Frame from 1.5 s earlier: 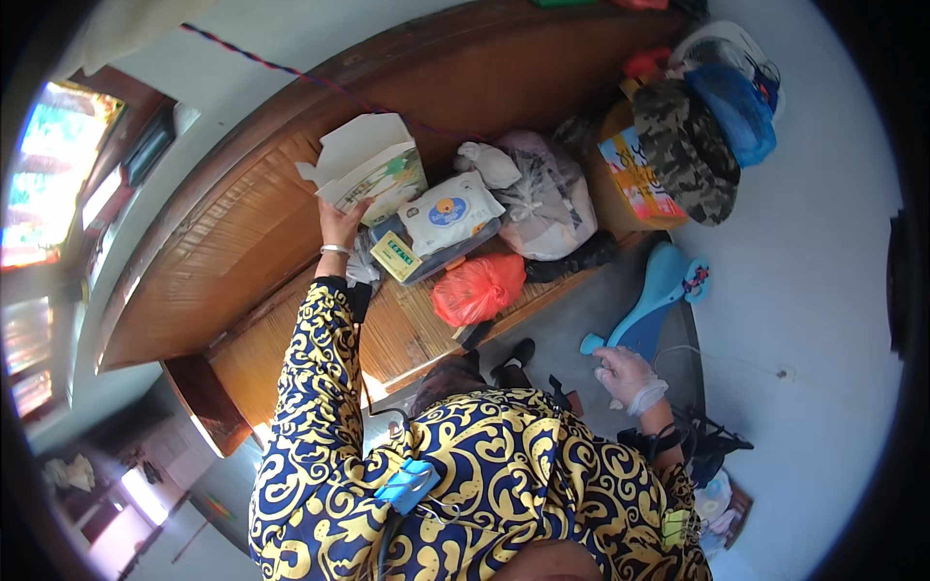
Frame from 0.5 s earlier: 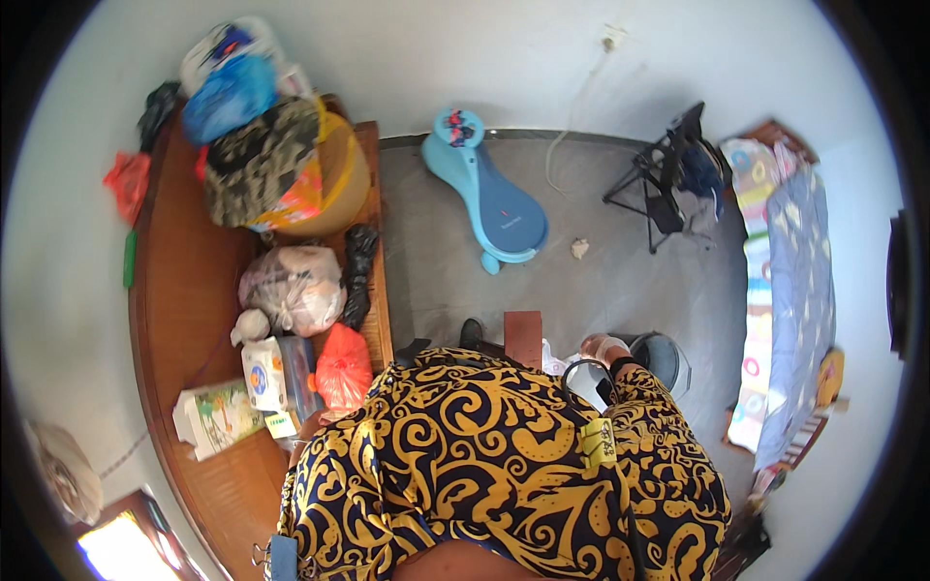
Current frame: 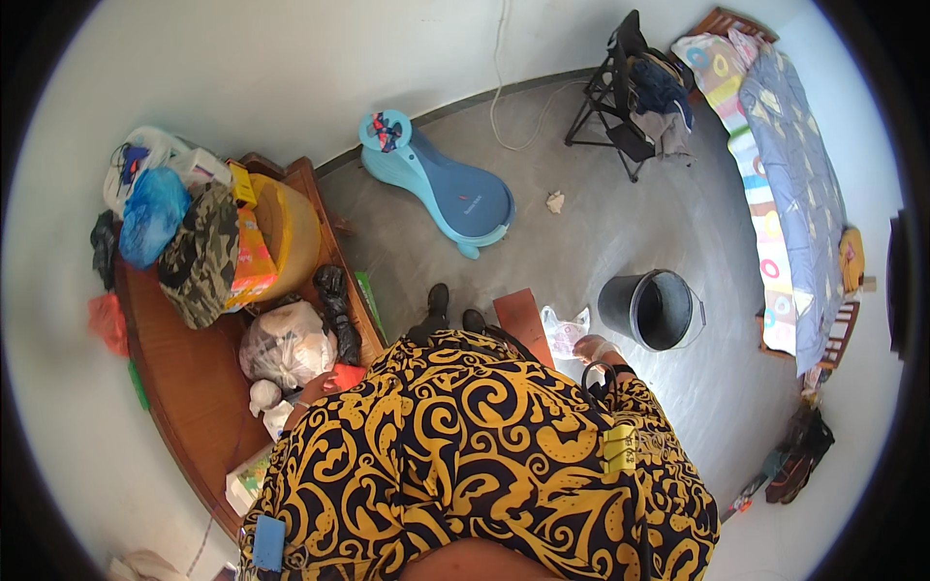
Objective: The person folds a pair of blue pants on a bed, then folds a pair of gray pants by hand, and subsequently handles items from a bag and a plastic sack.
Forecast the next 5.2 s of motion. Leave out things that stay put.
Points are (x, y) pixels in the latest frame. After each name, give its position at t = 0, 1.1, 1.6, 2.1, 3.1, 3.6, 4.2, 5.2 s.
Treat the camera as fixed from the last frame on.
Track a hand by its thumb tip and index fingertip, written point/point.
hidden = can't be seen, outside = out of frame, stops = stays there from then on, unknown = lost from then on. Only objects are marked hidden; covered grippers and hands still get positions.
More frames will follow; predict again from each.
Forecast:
navy blue polo shirt with white trim: (658, 87) (658, 87) (658, 87) (658, 87) (658, 94) (708, 50) (791, 63) (821, 114)
left hand: (332, 389)/(327, 376) (342, 283)/(340, 282) (463, 198)/(453, 200) (578, 146)/(572, 143) (628, 99)/(626, 99) outside unknown
right hand: (574, 350)/(574, 352) (576, 351)/(580, 351) (653, 316)/(649, 318) (682, 320)/(678, 320) (751, 251)/(747, 255) (751, 241)/(747, 244) (765, 283)/(761, 284) (814, 157)/(815, 157)

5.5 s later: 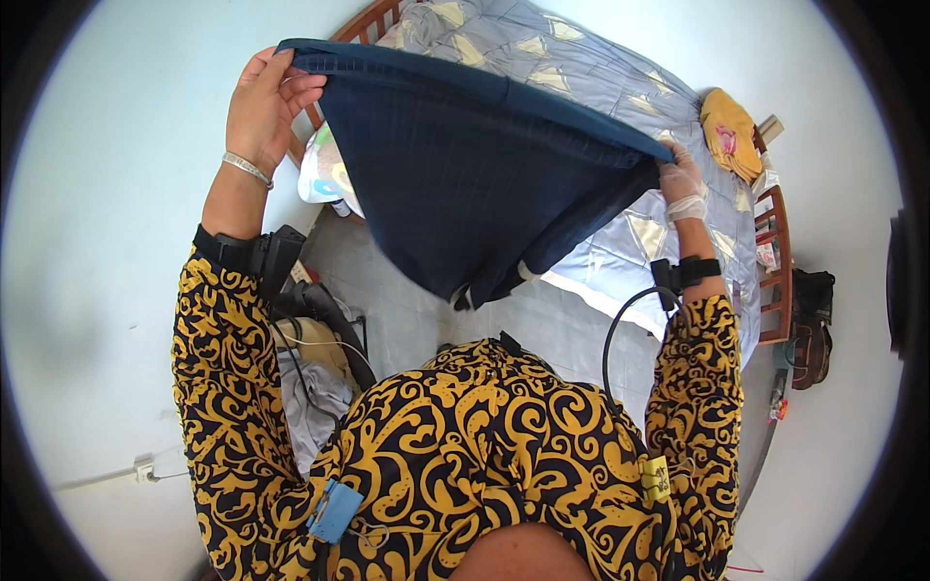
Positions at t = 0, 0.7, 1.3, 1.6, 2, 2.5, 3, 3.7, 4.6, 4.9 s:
navy blue polo shirt with white trim: (472, 167) (607, 128) (609, 232) (611, 231) (615, 201) (602, 218) (608, 210) (639, 198) (667, 218) (653, 223)
left hand: (290, 45)/(298, 44) (472, 77)/(467, 85) (568, 240)/(566, 234) (568, 192)/(553, 174) (649, 240)/(652, 238) (576, 180)/(568, 174) (597, 169)/(593, 173) (652, 174)/(647, 173) (618, 187)/(617, 182) (628, 174)/(630, 173)
right hand: (661, 152)/(663, 143) (756, 138)/(756, 129) (689, 304)/(683, 297) (687, 302)/(684, 291) (681, 245)/(675, 246) (638, 230)/(645, 225) (645, 212)/(646, 214) (652, 206)/(655, 197) (711, 226)/(719, 218) (685, 269)/(672, 277)

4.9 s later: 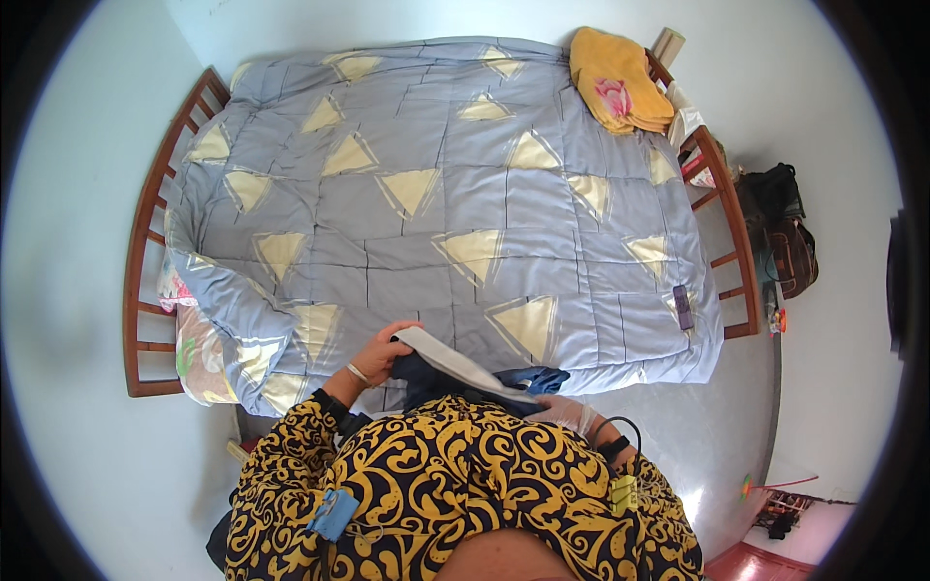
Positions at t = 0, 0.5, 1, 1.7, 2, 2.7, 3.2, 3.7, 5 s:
navy blue polo shirt with white trim: (468, 381) (474, 386) (481, 381) (553, 36) (511, 139) (443, 299) (441, 289) (436, 287) (449, 319)
left hand: (411, 350)/(418, 336) (407, 356)/(412, 353) (433, 405)/(433, 390) (412, 2)/outside (401, 218)/(411, 211) (376, 397)/(377, 387) (402, 325)/(402, 310) (391, 259)/(396, 246) (381, 349)/(386, 333)
right hand: (525, 415)/(525, 404) (532, 411)/(523, 401) (530, 420)/(525, 413) (707, 69)/(716, 39) (615, 217)/(605, 206) (521, 399)/(513, 385) (504, 283)/(505, 279) (455, 220)/(450, 215) (643, 249)/(642, 236)

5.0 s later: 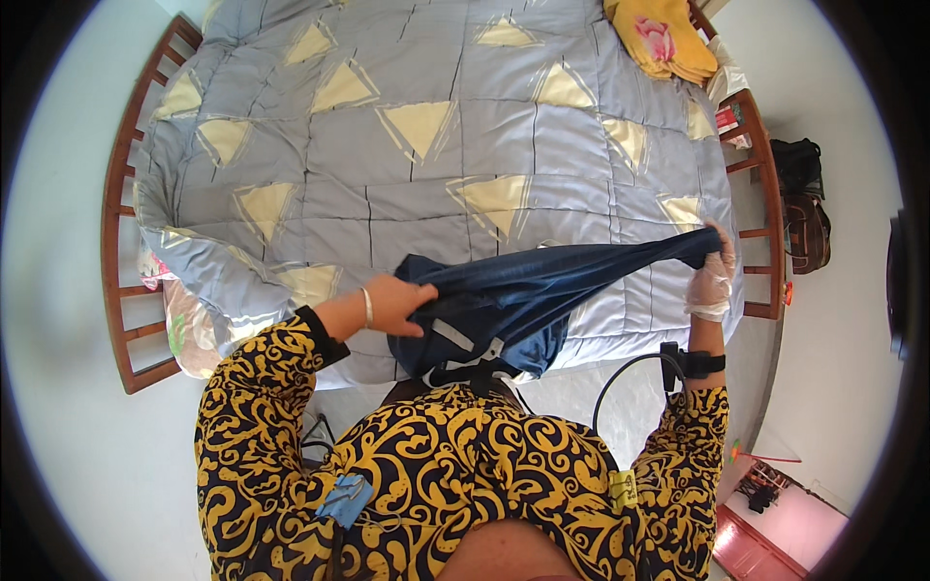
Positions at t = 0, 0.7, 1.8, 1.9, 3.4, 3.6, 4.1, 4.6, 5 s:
navy blue polo shirt with white trim: (501, 298) (503, 286) (550, 337) (558, 344) (568, 291) (584, 314) (565, 361) (543, 393) (565, 382)
left hand: (416, 328)/(420, 307) (222, 237)/(242, 203) (365, 344)/(368, 313) (389, 351)/(395, 313) (289, 239)/(284, 196) (325, 322)/(326, 272) (369, 382)/(372, 374) (367, 403)/(359, 395) (418, 424)/(402, 416)
right hand: (712, 238)/(712, 223) (874, 231)/(879, 210) (774, 341)/(785, 302) (772, 351)/(784, 310) (780, 314)/(795, 293) (800, 286)/(811, 275) (804, 287)/(825, 279) (828, 284)/(827, 295) (848, 307)/(840, 310)

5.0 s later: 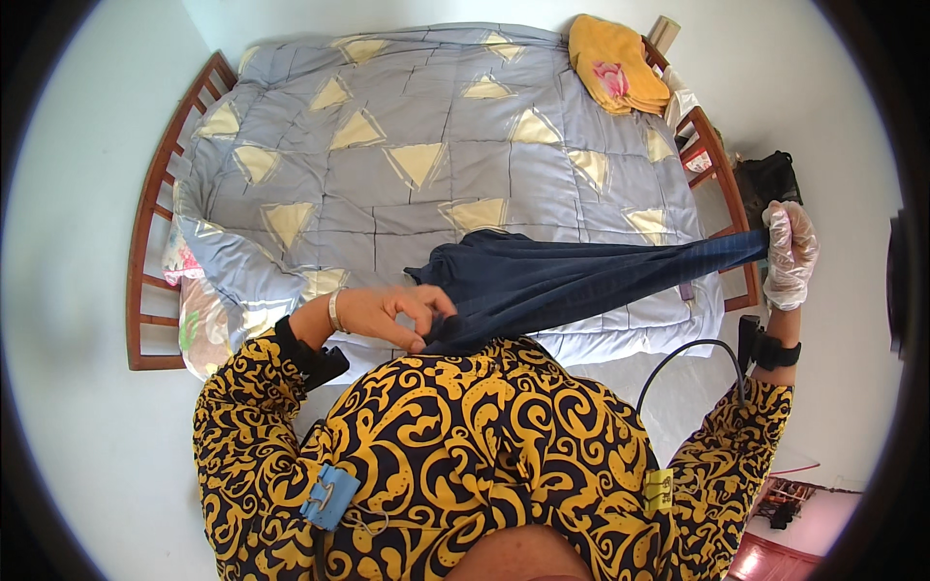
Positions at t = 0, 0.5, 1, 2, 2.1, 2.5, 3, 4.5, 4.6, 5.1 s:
navy blue polo shirt with white trim: (535, 283) (527, 244) (503, 294) outside (533, 48) (474, 236) (476, 268) (473, 262) (472, 262) (465, 249)
left hand: (424, 342)/(411, 341) (360, 170)/(356, 184) (340, 240)/(336, 247) outside (350, 22)/(368, 6) (373, 325)/(370, 322) (378, 400)/(384, 398) (363, 185)/(361, 186) stops
right hand: (773, 210)/(769, 218) (767, 259)/(765, 268) (664, 372)/(677, 358) (744, 71)/(742, 54) (730, 106)/(723, 86) (607, 314)/(607, 315) (582, 315)/(579, 318) (588, 217)/(592, 225) (588, 218)/(592, 225) (547, 162)/(558, 164)

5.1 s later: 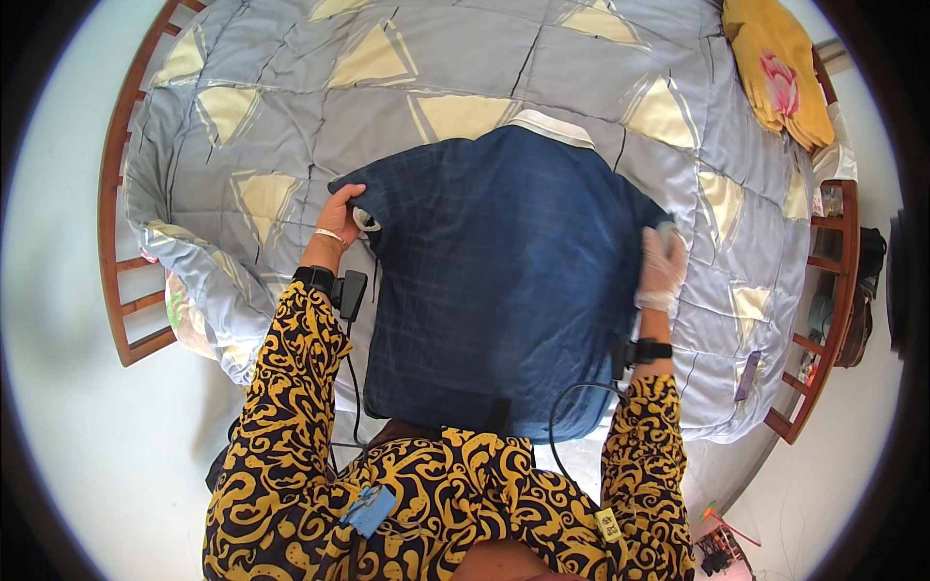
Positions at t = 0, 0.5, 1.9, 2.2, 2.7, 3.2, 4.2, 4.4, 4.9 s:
navy blue polo shirt with white trim: (497, 279) (497, 281) (510, 301) (509, 307) (508, 319) (521, 297) (535, 256) stops
left hand: (360, 183)/(370, 181) (373, 187)/(370, 167) (379, 387)/(370, 375) (385, 444)/(392, 432) (395, 420)/(385, 406) (410, 430)/(404, 418) (433, 279)/(431, 264) (435, 302)/(407, 279) (426, 317)/(428, 311)
right hand: (647, 234)/(662, 233) (579, 315)/(582, 300) (569, 432)/(578, 424) (536, 455)/(540, 445) (535, 425)/(545, 416) (534, 431)/(538, 423) (651, 300)/(635, 302) (611, 345)/(626, 325) (585, 364)/(583, 354)

